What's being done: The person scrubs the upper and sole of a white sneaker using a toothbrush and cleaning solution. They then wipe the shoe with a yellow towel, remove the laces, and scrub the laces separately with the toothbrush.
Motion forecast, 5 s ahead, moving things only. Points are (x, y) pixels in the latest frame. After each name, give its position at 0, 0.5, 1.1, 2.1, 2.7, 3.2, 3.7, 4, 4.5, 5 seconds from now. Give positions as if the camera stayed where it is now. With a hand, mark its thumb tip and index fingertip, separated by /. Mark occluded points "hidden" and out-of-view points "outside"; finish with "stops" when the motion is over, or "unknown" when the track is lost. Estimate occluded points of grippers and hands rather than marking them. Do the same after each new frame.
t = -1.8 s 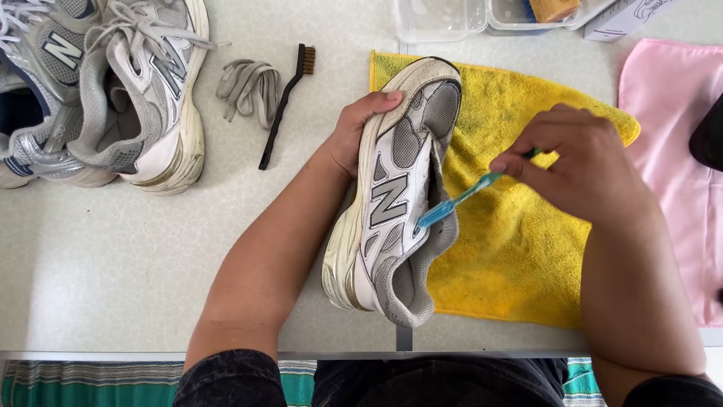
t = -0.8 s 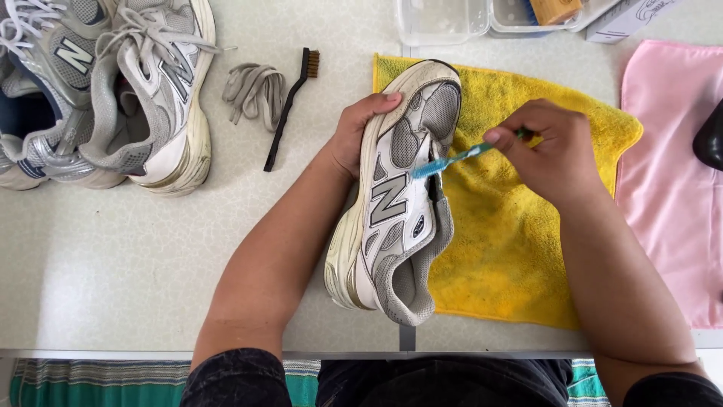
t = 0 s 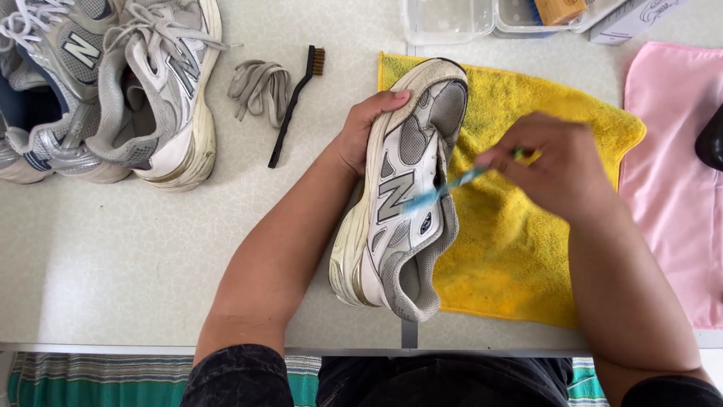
blue toothbrush: (464, 179) (442, 226) (450, 191) outside (480, 16) outside outside outside (539, 10) (481, 155)
right hand: (478, 164)/(485, 160) (459, 207)/(475, 204) (469, 186)/(502, 187) (502, 1)/outside outside/(506, 10) outside (528, 10)/(528, 3) (540, 16)/outside (589, 20)/outside (505, 117)/(520, 138)

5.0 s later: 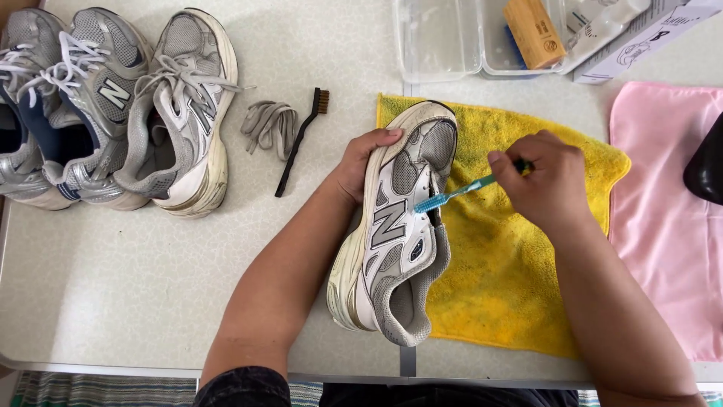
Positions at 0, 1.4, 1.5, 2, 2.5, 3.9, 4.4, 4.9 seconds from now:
blue toothbrush: (472, 187) (456, 206) (429, 251) (458, 224) (453, 198) (448, 198) (465, 174) (468, 161)
left hand: (398, 136)/(422, 142) (399, 134)/(424, 142) (401, 135)/(421, 145) (400, 135)/(424, 145) (399, 134)/(419, 138) (409, 148)/(430, 120) (408, 149)/(423, 118) (406, 150)/(422, 117)
right hand: (493, 153)/(508, 171) (491, 168)/(516, 196) (452, 204)/(485, 231) (491, 181)/(525, 213) (473, 161)/(494, 183) (479, 158)/(503, 187) (506, 138)/(514, 174) (508, 134)/(523, 168)

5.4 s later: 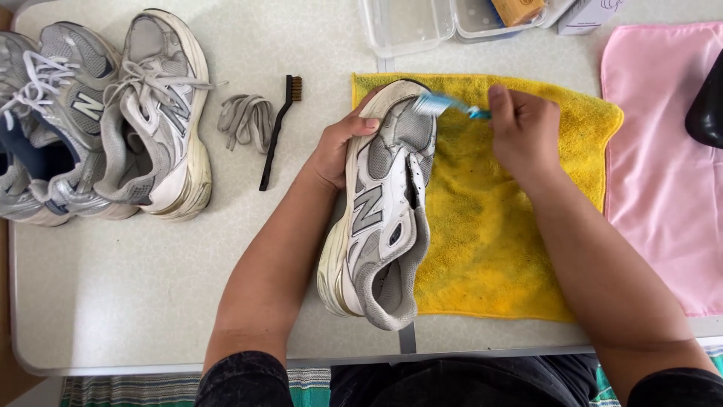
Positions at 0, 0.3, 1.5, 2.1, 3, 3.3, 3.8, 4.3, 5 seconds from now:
white and grey unlaced sneaker: (381, 206) (394, 198) (443, 214) (531, 243) (508, 223) (500, 217) (500, 214) (492, 214) (490, 214)
blue toothbrush: (468, 110) (541, 68) (645, 193) (602, 239) (529, 139) (530, 150) (551, 136) (536, 140) (536, 135)
left hand: (381, 123)/(400, 85) (366, 136)/(383, 47) (482, 183)/(462, 166) (508, 190)/(485, 198) (482, 169)/(497, 177) (464, 170)/(489, 181) (465, 155)/(492, 187) (457, 142)/(493, 192) (460, 140)/(491, 192)
right hand: (502, 86)/(498, 133) (557, 60)/(533, 100) (690, 151)/(689, 199) (625, 210)/(601, 233) (554, 69)/(573, 93) (582, 81)/(602, 121) (607, 64)/(623, 102) (577, 68)/(598, 105) (597, 67)/(607, 101)

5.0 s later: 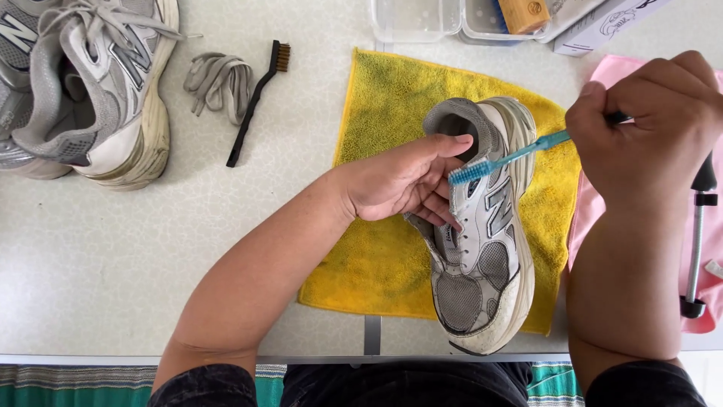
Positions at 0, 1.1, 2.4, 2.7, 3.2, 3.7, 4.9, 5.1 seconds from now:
white and grey unlaced sneaker: (482, 223) (486, 224) (455, 220) (457, 218) (455, 220) (452, 223) (457, 221) (457, 220)
blue toothbrush: (531, 148) (530, 160) outside outside outside outside (528, 41) (534, 122)
left hand: (464, 141)/(484, 200) (457, 130)/(493, 190) (419, 192)/(445, 184) (414, 198)/(449, 181) (416, 197)/(450, 181) (417, 189)/(448, 180) (410, 190)/(450, 181) (405, 175)/(447, 178)
right hand: (602, 88)/(606, 124) (561, 105)/(574, 130) outside outside outside outside (570, 18)/(582, 23) (559, 57)/(589, 98)

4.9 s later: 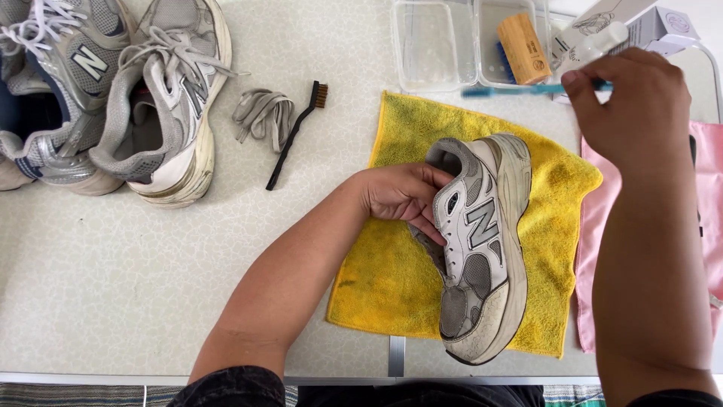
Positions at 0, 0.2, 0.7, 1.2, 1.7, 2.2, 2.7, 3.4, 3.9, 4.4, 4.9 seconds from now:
blue toothbrush: (535, 89) (544, 156) (523, 159) (519, 163) (528, 159) (517, 159) (520, 159) (522, 166) (513, 170) (488, 196) (521, 160)
left hand: (436, 213)/(473, 206) (431, 200)/(469, 203) (446, 190)/(466, 204) stops
right hand: (572, 73)/(581, 77) (564, 104)/(591, 138) (572, 113)/(585, 144) (565, 119)/(581, 151) (587, 119)/(592, 144) (570, 120)/(577, 154) (573, 122)/(586, 157) (570, 120)/(579, 149) (554, 124)/(560, 149) (527, 144)/(531, 166) (574, 125)/(589, 157)

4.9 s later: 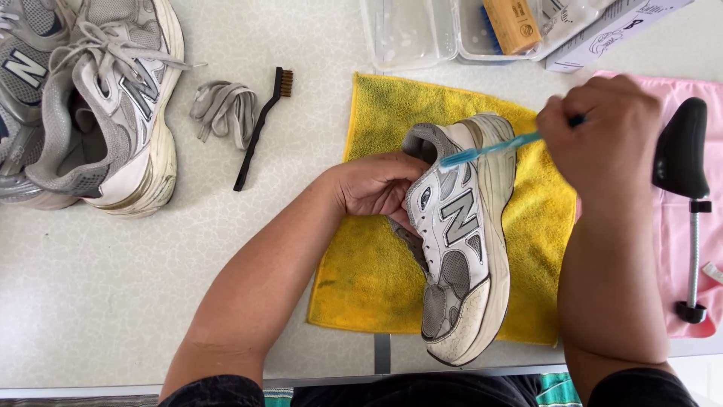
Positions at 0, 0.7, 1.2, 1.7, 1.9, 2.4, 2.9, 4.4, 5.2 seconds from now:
blue toothbrush: (506, 144) (505, 153) (498, 152) (520, 138) (503, 153) (490, 177) (520, 151) (473, 195) (470, 209)
left hand: (429, 180)/(444, 196) (431, 182)/(453, 185) (428, 183)/(454, 180) (428, 183)/(457, 179) (427, 184)/(456, 179) (426, 187)/(456, 182) (425, 183)/(454, 182) (422, 222)/(461, 183) (422, 228)/(460, 188)
right hand: (564, 101)/(580, 137) (553, 105)/(576, 141) (542, 109)/(573, 143) (572, 93)/(593, 134) (548, 101)/(554, 131) (521, 122)/(546, 151) (557, 104)/(568, 127) (506, 129)/(518, 156) (490, 139)/(513, 174)

